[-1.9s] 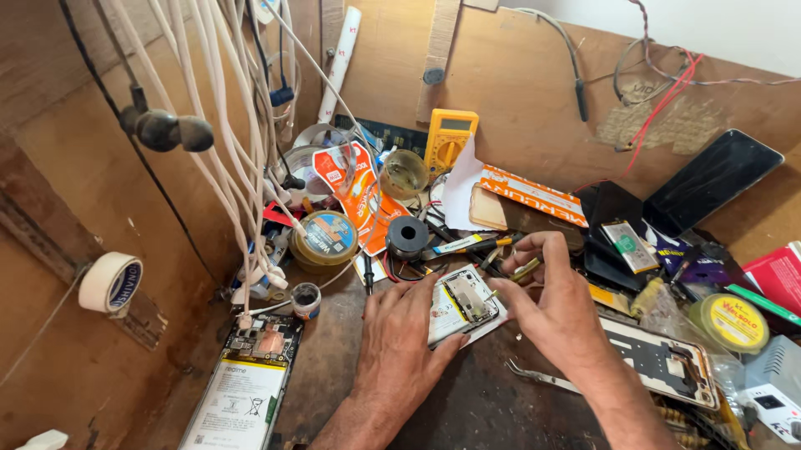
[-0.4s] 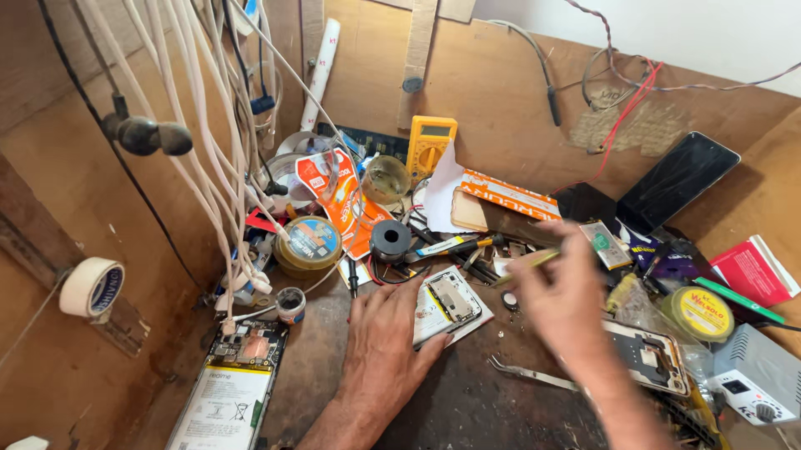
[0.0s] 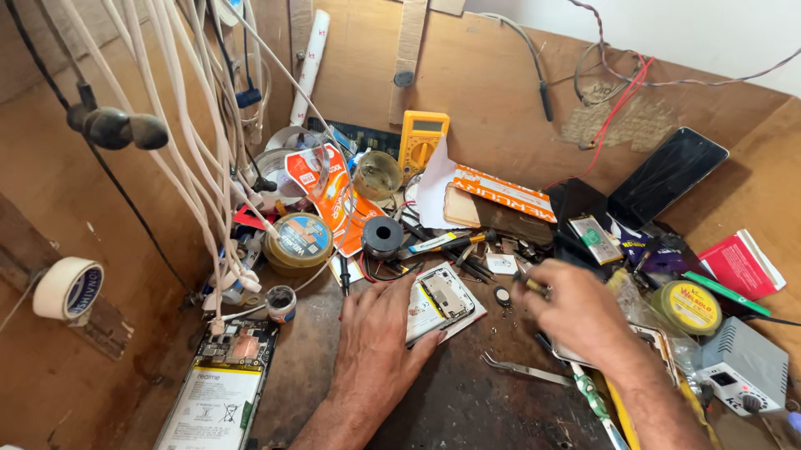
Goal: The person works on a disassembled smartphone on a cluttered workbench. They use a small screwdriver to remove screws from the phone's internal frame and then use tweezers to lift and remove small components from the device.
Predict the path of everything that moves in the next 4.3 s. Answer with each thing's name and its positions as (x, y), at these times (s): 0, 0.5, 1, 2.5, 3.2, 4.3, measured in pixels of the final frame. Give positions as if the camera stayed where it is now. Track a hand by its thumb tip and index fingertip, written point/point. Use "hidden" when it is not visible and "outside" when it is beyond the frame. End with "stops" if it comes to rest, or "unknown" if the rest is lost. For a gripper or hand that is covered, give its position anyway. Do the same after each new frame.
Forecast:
small yellow screwdriver with black cap: (533, 285) (534, 294) (521, 300) (454, 286) (459, 284) (460, 285)
right hand: (519, 293)/(526, 281) (520, 308)/(530, 297) (500, 320)/(503, 286) (437, 292)/(445, 282) (435, 290)/(451, 288) (437, 288)/(450, 280)

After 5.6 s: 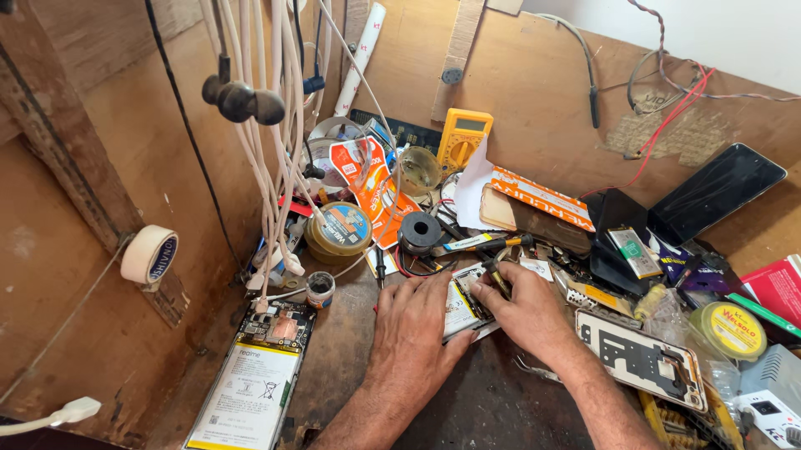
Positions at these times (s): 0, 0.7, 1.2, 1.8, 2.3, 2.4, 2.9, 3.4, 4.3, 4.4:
small yellow screwdriver with black cap: (499, 280) (518, 268) (537, 265) (529, 277) stops
right hand: (475, 288)/(489, 289) (501, 268)/(502, 265) (521, 264)/(529, 249) (513, 281)/(547, 247) (512, 282)/(542, 249) (512, 283)/(541, 249) (510, 283)/(539, 249) (512, 283)/(543, 249) stops

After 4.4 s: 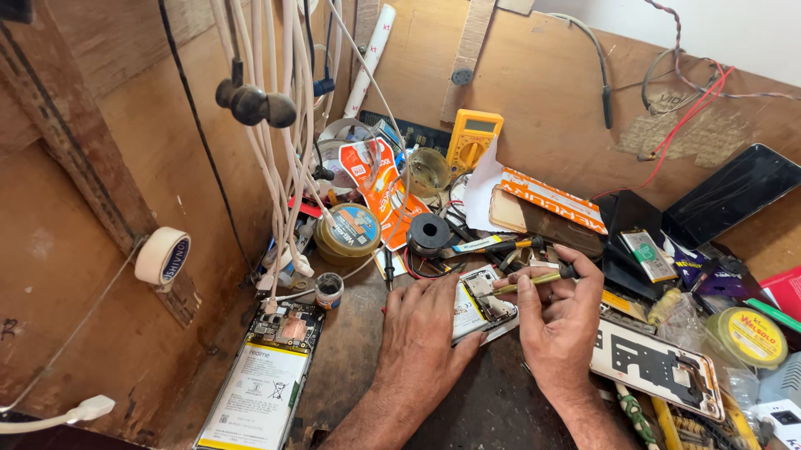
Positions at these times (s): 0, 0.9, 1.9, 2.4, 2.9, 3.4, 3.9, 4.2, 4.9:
small yellow screwdriver with black cap: (538, 280) (537, 280) (546, 278) (540, 279) (537, 279) (530, 276) (524, 265) (511, 262) (514, 261)
left hand: (477, 342)/(455, 277) (489, 343)/(473, 281) (491, 344)/(471, 279) (480, 336)/(458, 273) stops
right hand: (524, 282)/(558, 251) (522, 283)/(555, 252) (531, 279)/(567, 251) (524, 283)/(559, 252) (521, 283)/(554, 251) (511, 283)/(537, 249) (500, 266)/(530, 254) (498, 268)/(516, 244) (489, 268)/(515, 243)

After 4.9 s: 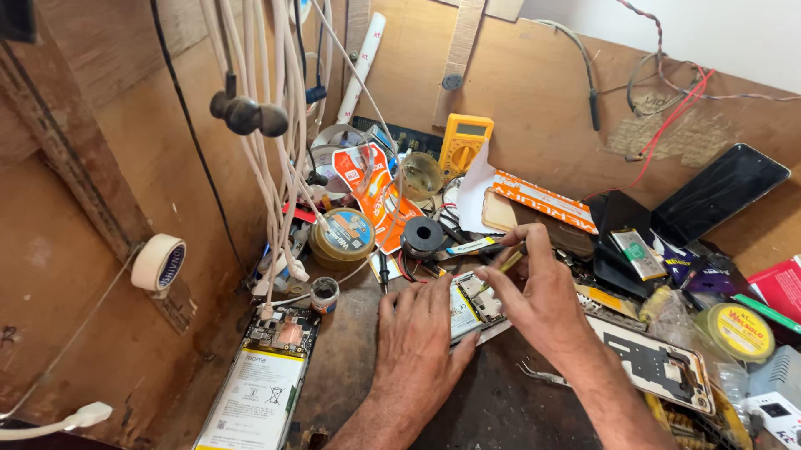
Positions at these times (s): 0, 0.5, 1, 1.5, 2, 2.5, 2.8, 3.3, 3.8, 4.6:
small yellow screwdriver with black cap: (507, 264) (504, 263) (504, 265) (507, 260) (505, 263) (507, 263) (508, 263) (576, 270) (609, 282) (563, 303)
left hand: (473, 338)/(448, 275) (475, 338)/(450, 276) (473, 339)/(450, 276) (476, 338)/(454, 277) (480, 336)/(462, 268) (481, 337)/(464, 270) (482, 336)/(464, 269) (489, 347)/(474, 270) stops
right hand: (482, 271)/(507, 246) (483, 270)/(506, 243) (487, 276)/(498, 242) (485, 269)/(507, 248) (484, 274)/(508, 252) (486, 272)/(503, 246) (486, 271)/(504, 244) (554, 270)/(595, 229) (598, 287)/(614, 267) (557, 317)/(554, 306)

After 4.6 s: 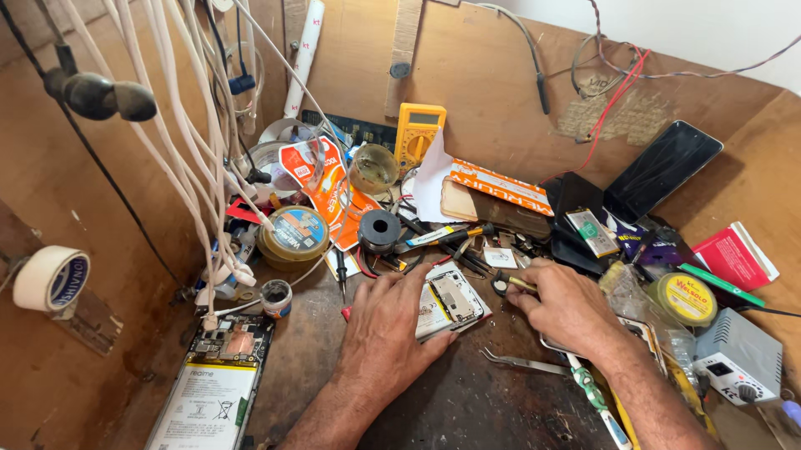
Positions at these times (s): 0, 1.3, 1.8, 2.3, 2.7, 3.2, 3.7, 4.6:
small yellow screwdriver with black cap: (522, 285) (522, 289) (519, 291) (481, 281) (476, 277) (477, 277) (472, 272) (448, 267)
opened smartphone with white battery, metal shield and red edge: (431, 307) (431, 309) (432, 310) (366, 322) (366, 322) (366, 322) (366, 322) (420, 309)
left hand: (448, 338)/(427, 262) (448, 340)/(425, 264) (449, 342)/(428, 264) (405, 238)/(453, 247) (390, 241)/(464, 235) (396, 240)/(470, 235) (401, 238)/(465, 236) (440, 338)/(414, 264)
right hand: (516, 299)/(514, 289) (515, 312)/(520, 302) (522, 311)/(515, 293) (465, 304)/(475, 293) (453, 298)/(456, 288) (453, 304)/(452, 295) (460, 284)/(466, 283) (441, 277)/(449, 268)

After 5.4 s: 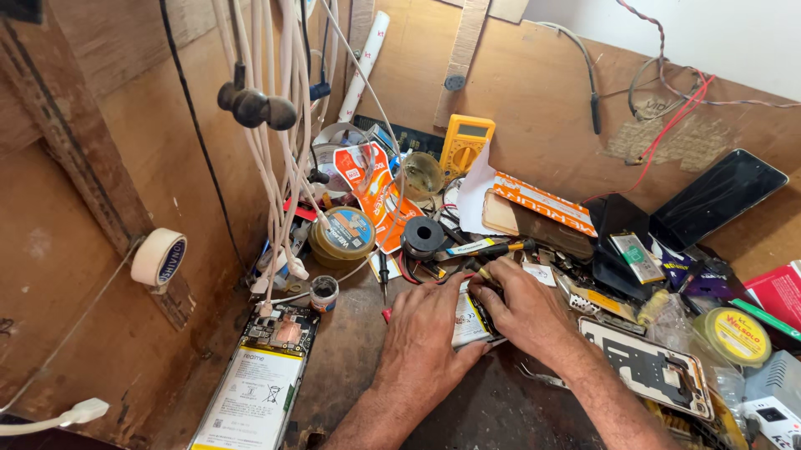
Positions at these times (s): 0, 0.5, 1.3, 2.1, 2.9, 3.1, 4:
small yellow screwdriver with black cap: (488, 276) (505, 265) (533, 266) (529, 272) (530, 271) (529, 272) (510, 267)
right hand: (477, 289)/(486, 283) (492, 273)/(493, 268) (518, 265)/(555, 233) (513, 272)/(546, 240) (512, 273)/(545, 239) (513, 273)/(544, 239) (498, 274)/(519, 235)

